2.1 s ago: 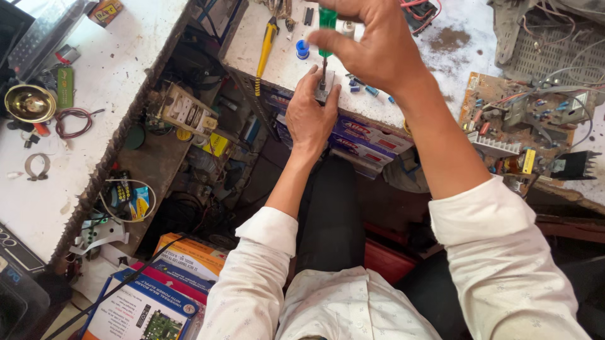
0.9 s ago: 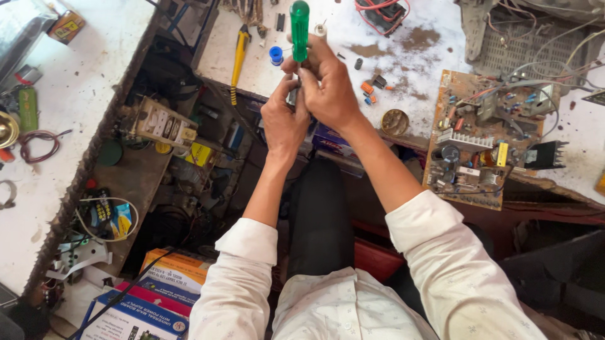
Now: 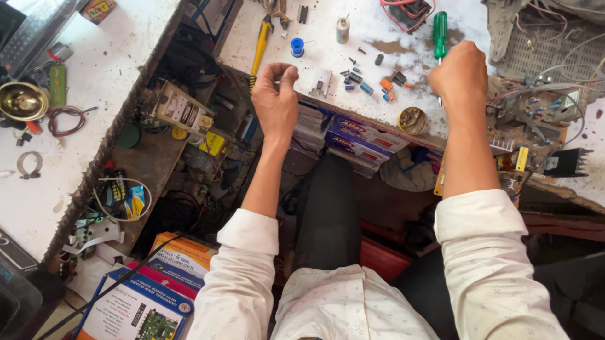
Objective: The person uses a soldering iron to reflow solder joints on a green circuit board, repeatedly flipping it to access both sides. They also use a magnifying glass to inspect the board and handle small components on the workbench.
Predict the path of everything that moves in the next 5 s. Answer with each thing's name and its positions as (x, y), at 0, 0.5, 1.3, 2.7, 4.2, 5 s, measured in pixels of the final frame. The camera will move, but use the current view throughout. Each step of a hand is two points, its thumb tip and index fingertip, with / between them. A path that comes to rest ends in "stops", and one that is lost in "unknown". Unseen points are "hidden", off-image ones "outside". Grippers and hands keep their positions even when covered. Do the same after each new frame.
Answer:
green-handled screwdriver: (440, 55) (444, 71) stops
small silver heat sink: (321, 82) (321, 82) (326, 98) (304, 85) stops
large green and brown circuit board: (510, 137) (510, 137) (510, 137) (510, 137) (505, 155) (500, 176)
left hand: (292, 68)/(293, 69) (297, 72)/(297, 66) (322, 105)/(318, 88) (366, 80)/(371, 72) (460, 176)/(453, 154) (437, 206)/(436, 183)
right hand: (443, 74)/(447, 71) (387, 75)/(398, 66) (333, 91)/(340, 75) (435, 255)/(439, 250) (504, 224)/(502, 213) (464, 236)/(462, 228)

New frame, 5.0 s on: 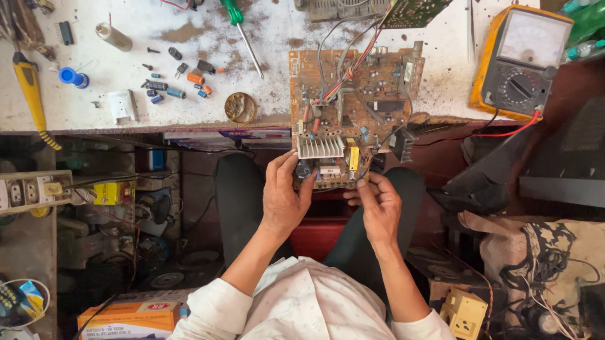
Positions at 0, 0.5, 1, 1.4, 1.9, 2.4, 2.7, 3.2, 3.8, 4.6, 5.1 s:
large green and brown circuit board: (350, 118) (349, 119) (352, 117) (353, 115) (352, 119) (345, 125) (353, 121) (360, 120) (354, 117) (395, 162) (315, 138)
left hand: (314, 172)/(296, 153) (312, 173)/(296, 153) (311, 175)/(293, 154) (336, 168)/(316, 137) (337, 160)/(327, 115) (341, 164)/(326, 108) (346, 165)/(322, 97) (346, 164)/(328, 102) (352, 158)/(325, 103) (343, 131)/(345, 117) (272, 150)/(292, 145)
right hand: (361, 182)/(359, 174) (358, 183)/(357, 174) (358, 181)/(356, 171) (362, 178)/(357, 170) (383, 168)/(388, 160) (345, 90)/(351, 80) (392, 74)/(396, 77) (412, 72)/(421, 77) (379, 100)/(366, 93) (369, 217)/(426, 185) (207, 273)/(201, 263)

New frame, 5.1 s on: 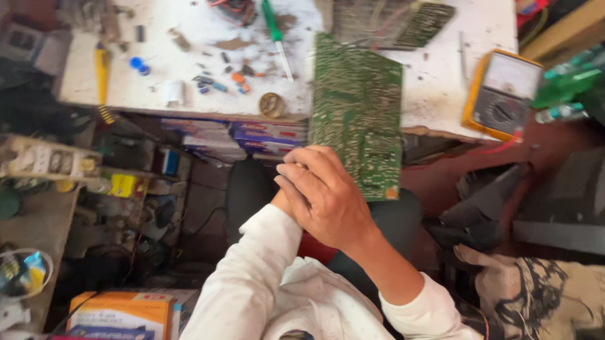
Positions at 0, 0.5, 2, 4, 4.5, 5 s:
large green and brown circuit board: (357, 118) (385, 114) (365, 120) (381, 145) (364, 128) (362, 131)
yellow soldering iron: (101, 68) (101, 68) (494, 220) (440, 177) (552, 218) (456, 186)
left hand: (318, 129)/(334, 128) (217, 103)/(232, 100) (350, 88)/(359, 86) (378, 116)/(382, 110) (377, 108)/(382, 103) (375, 107)/(380, 102)
right hand: (277, 181)/(280, 166) (184, 104)/(161, 85) (515, 235)/(500, 224) (426, 218)/(436, 198) (567, 233)/(552, 232) (456, 196)/(461, 184)

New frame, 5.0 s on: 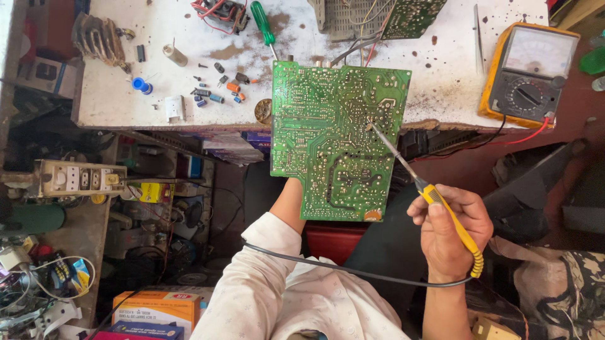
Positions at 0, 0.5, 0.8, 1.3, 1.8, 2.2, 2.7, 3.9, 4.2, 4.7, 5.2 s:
large green and brown circuit board: (338, 140) (337, 142) (336, 142) (340, 142) (343, 143) (342, 143) (341, 145) (343, 145) (346, 145) (344, 144) (349, 147)
yellow soldering iron: (433, 196) (428, 193) (425, 194) (415, 198) (413, 202) (412, 200) (412, 202) (423, 198) (422, 199) (417, 204) (421, 208)
right hand: (437, 206)/(442, 192) (432, 202)/(437, 187) (431, 203)/(435, 188) (418, 205)/(426, 192) (416, 209)/(423, 197) (415, 208)/(424, 196) (414, 209)/(422, 199) (438, 203)/(433, 194) (437, 204)/(432, 197) (427, 211)/(427, 203) (429, 218)/(432, 209)

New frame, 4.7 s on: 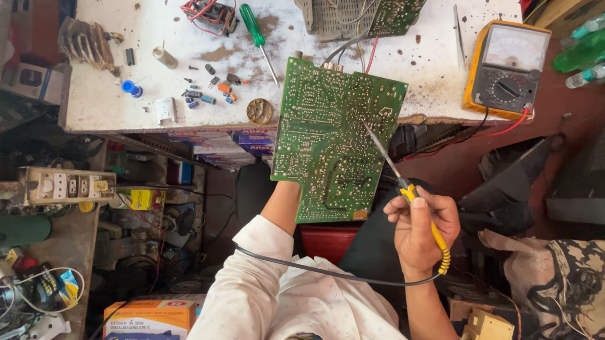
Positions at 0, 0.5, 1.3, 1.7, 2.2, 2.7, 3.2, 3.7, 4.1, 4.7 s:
yellow soldering iron: (410, 195) (415, 199) (409, 200) (409, 201) (410, 196) (442, 158) (423, 181) (421, 181) (420, 182) (442, 163)
right hand: (420, 202)/(420, 194) (422, 209)/(425, 200) (414, 210)/(420, 200) (412, 210)/(419, 199) (415, 205)/(420, 195) (463, 157)/(450, 154) (437, 183)/(433, 178) (436, 184)/(431, 179) (435, 184)/(430, 179) (457, 165)/(445, 161)

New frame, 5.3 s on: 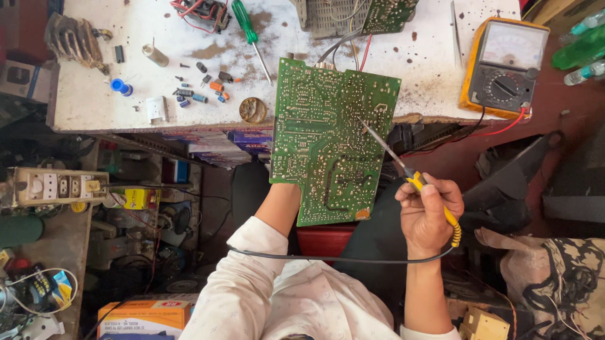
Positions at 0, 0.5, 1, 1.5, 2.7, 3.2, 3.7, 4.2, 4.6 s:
yellow soldering iron: (419, 182) (417, 184) (436, 161) (423, 180) (427, 183) (427, 178) (424, 174) (434, 176) (423, 188)
right hand: (431, 188)/(429, 182) (431, 188)/(427, 182) (454, 163)/(440, 163) (441, 183)/(437, 180) (437, 192)/(441, 184) (444, 178)/(437, 176) (443, 172)/(435, 181) (457, 178)/(438, 174) (441, 193)/(432, 182)

